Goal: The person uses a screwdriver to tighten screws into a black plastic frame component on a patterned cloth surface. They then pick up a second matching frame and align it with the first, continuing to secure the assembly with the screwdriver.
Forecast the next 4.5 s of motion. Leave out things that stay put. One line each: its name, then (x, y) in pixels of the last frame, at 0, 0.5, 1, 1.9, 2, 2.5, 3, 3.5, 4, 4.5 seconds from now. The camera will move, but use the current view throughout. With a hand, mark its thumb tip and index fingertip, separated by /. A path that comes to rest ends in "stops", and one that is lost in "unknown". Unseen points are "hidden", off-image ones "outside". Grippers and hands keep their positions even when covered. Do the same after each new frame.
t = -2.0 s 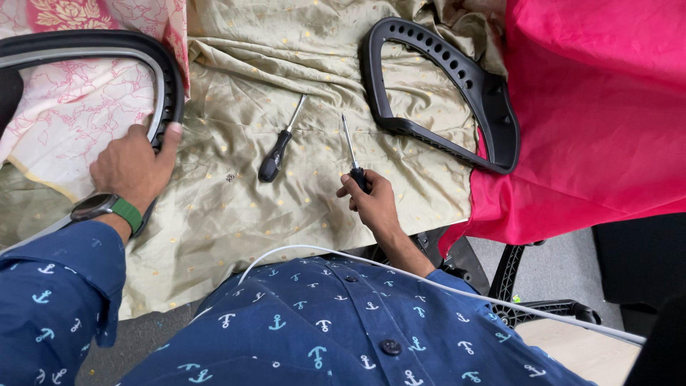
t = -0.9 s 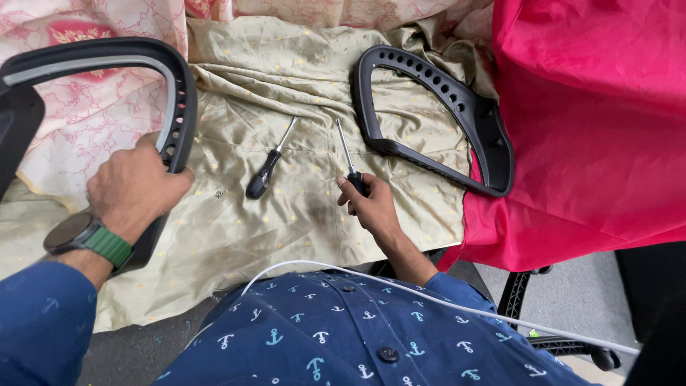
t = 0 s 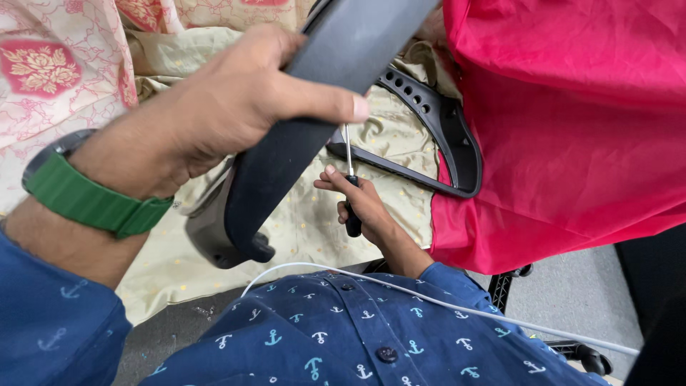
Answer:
black plastic armrest frame with silver trim: (316, 80) (274, 69) (239, 84) (251, 129) (246, 133) (251, 138) (257, 138) (260, 142) (254, 151) (254, 158)
black-handled screwdriver: (350, 180) (396, 149) (394, 178) (392, 199) (389, 200) (389, 202) (383, 184) (319, 185) (302, 187) (306, 200)
left hand: (362, 105)/(373, 67) outside/(288, 10) (211, 44)/(278, 51) (272, 163)/(276, 161) (273, 168)/(275, 167) (278, 172)/(274, 171) (286, 169)/(278, 171) (285, 174)/(283, 180) (279, 179)/(284, 184) (275, 166)/(271, 169)
right hand: (333, 170)/(326, 180) (404, 155)/(347, 171) (374, 214)/(366, 204) (365, 224)/(368, 216) (363, 227)/(366, 219) (360, 219)/(365, 216) (357, 176)/(359, 168) (299, 199)/(321, 209) (284, 195)/(306, 206) (291, 210)/(311, 221)

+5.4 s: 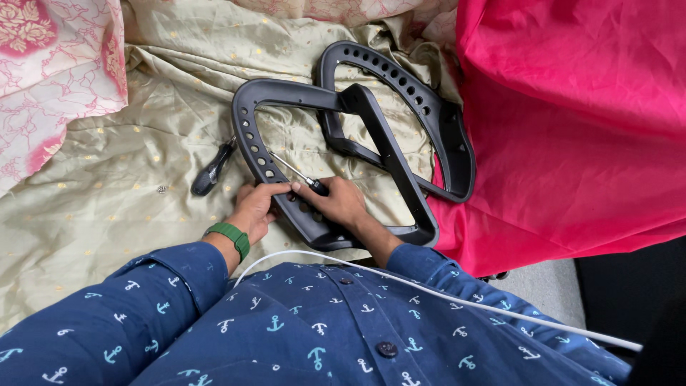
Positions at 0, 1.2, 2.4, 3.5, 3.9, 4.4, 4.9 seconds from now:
black plastic armrest frame with silver trim: (257, 155) (263, 155) (240, 120) (310, 81) (383, 93) (419, 126) (410, 144)
black-handled screwdriver: (310, 182) (311, 189) (292, 149) (344, 87) (416, 70) (454, 110) (437, 139)
left hand: (287, 184)/(284, 184) (287, 181)/(287, 181) (276, 145)/(276, 147) (274, 59)/(315, 76) (333, 138)/(340, 182) (351, 179)/(343, 199) (352, 185)/(329, 193)
right hand: (295, 188)/(309, 205) (296, 201)/(315, 213) (277, 178)/(306, 165) (312, 113)/(320, 117) (397, 68)/(359, 84) (453, 114)/(405, 111) (433, 141)/(391, 132)

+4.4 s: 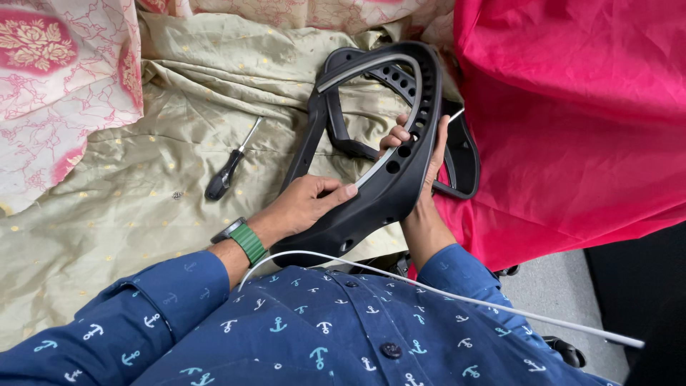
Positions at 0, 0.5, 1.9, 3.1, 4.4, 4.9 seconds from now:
black plastic armrest frame with silver trim: (418, 134) (411, 152) (399, 152) stops
black-handled screwdriver: (452, 117) (437, 145) (407, 176) stops
left hand: (354, 189)/(346, 209) (355, 195)/(333, 203) (340, 190)/(335, 192) (361, 181)/(352, 183) (311, 207)/(312, 201) (270, 217)/(276, 208)
right hand: (451, 121)/(404, 120) (434, 148)/(392, 141) (373, 172)/(378, 181) (369, 176)/(373, 183) (368, 171)/(372, 180) (374, 170)/(375, 180)

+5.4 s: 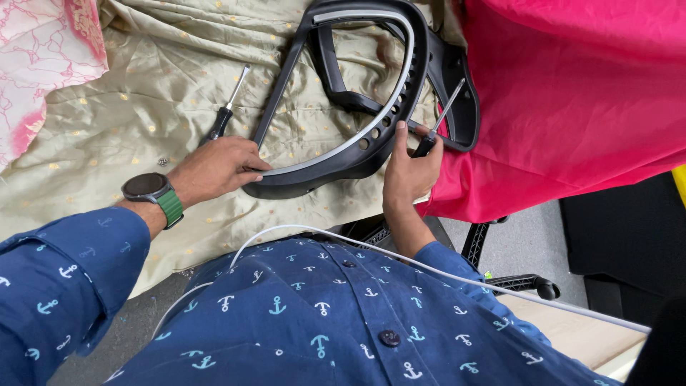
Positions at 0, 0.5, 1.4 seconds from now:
black-handled screwdriver: (433, 133) (319, 149) (315, 154)
right hand: (400, 124)/(414, 131) (305, 163)/(315, 161) (307, 167)/(308, 161)

